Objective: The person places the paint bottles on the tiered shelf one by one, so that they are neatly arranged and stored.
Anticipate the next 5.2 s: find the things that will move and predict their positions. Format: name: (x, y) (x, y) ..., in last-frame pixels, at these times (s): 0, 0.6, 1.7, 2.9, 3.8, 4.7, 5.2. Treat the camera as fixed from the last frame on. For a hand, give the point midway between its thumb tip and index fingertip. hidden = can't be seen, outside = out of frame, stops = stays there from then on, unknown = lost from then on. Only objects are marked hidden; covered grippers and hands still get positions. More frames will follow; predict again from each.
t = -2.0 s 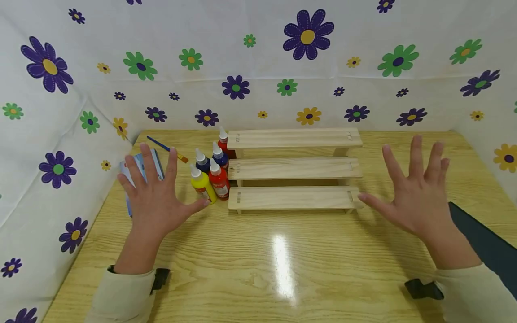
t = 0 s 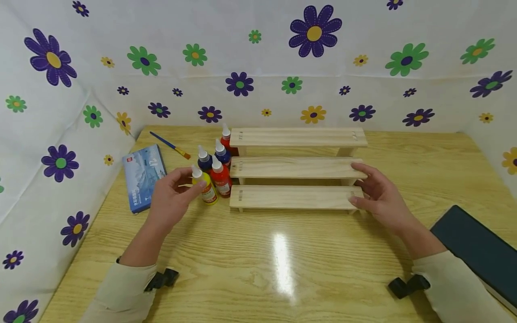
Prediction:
yellow paint bottle: (205, 186) (204, 187) (200, 184) (233, 130) (254, 116) stops
left hand: (205, 176) (202, 175) (194, 168) (232, 114) (258, 97) (239, 97) (213, 124)

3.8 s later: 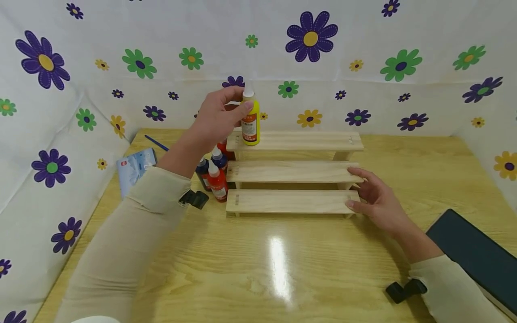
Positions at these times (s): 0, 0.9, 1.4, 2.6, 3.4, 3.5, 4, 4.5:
dark navy paint bottle: (204, 173) (204, 173) (204, 173) (203, 173) (198, 173) (197, 172) (176, 160) (178, 158)
left hand: (255, 101) (236, 101) (209, 128) (204, 163) (198, 162) (195, 161) (170, 147) (166, 142)

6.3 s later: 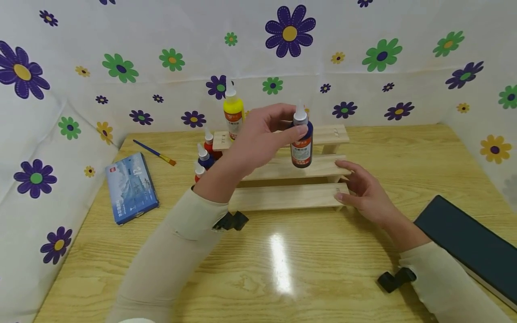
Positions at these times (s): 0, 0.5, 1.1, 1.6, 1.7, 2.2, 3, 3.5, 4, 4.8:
dark navy paint bottle: (301, 141) (318, 121) (334, 114) stops
left hand: (305, 124) (325, 104) (344, 92) (342, 97) (342, 97) (335, 94) (314, 112) (286, 127) (230, 147) (204, 168)

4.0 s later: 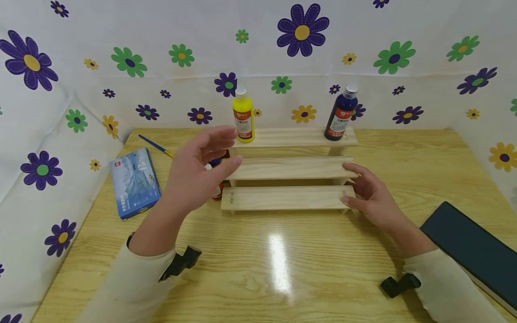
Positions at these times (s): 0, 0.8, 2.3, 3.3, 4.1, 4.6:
red paint bottle: (217, 191) (212, 182) (194, 182) (220, 152) (241, 152) (243, 152)
left hand: (239, 145) (210, 166) (189, 168) (217, 135) (244, 136) (241, 135)

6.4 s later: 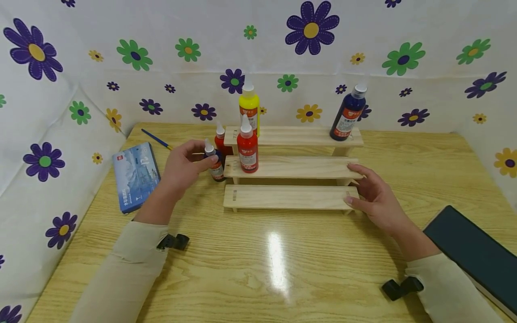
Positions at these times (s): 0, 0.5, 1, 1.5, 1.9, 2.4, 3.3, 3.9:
blue paint bottle: (214, 162) (203, 168) (200, 177) (216, 185) (243, 189) (282, 189) (336, 152) (343, 149)
left hand: (217, 153) (203, 159) (199, 168) (214, 177) (243, 182) (284, 182) (342, 139) (355, 136)

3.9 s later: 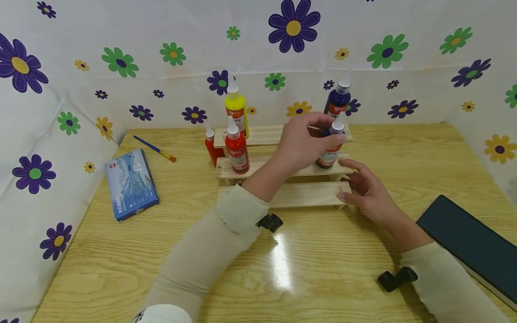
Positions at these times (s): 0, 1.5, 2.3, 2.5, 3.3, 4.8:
red paint bottle: (213, 147) (213, 147) (213, 147) (213, 147) (213, 147) (201, 155)
left hand: (341, 132) (304, 174) (235, 186) (214, 172) (214, 141) (203, 143)

